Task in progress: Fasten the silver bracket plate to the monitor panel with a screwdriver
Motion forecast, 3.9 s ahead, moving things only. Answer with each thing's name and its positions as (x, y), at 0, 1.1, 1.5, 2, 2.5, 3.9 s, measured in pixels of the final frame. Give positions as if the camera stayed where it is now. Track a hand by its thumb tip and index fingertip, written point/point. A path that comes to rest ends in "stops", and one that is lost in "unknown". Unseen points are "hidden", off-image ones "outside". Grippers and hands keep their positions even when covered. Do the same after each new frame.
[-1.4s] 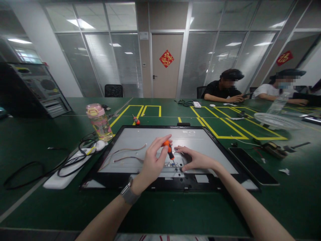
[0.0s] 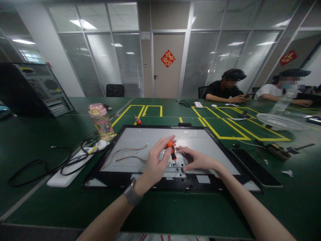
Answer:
left hand: (170, 148)/(176, 138) (173, 149)/(177, 145) (167, 145)/(171, 138) (167, 145)/(173, 139) (169, 146)/(176, 144) (166, 145)/(173, 138)

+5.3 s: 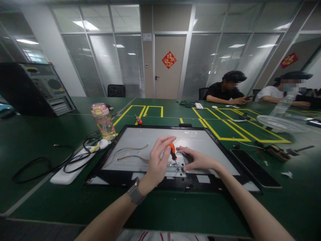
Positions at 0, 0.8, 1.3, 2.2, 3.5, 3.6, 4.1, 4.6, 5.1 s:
left hand: (169, 146)/(177, 140) (169, 145)/(175, 138) (169, 145)/(175, 138) (172, 146)/(174, 140) (170, 146)/(173, 142) (166, 145)/(172, 138) (165, 145)/(170, 135) (166, 144)/(170, 137) (168, 147)/(175, 139)

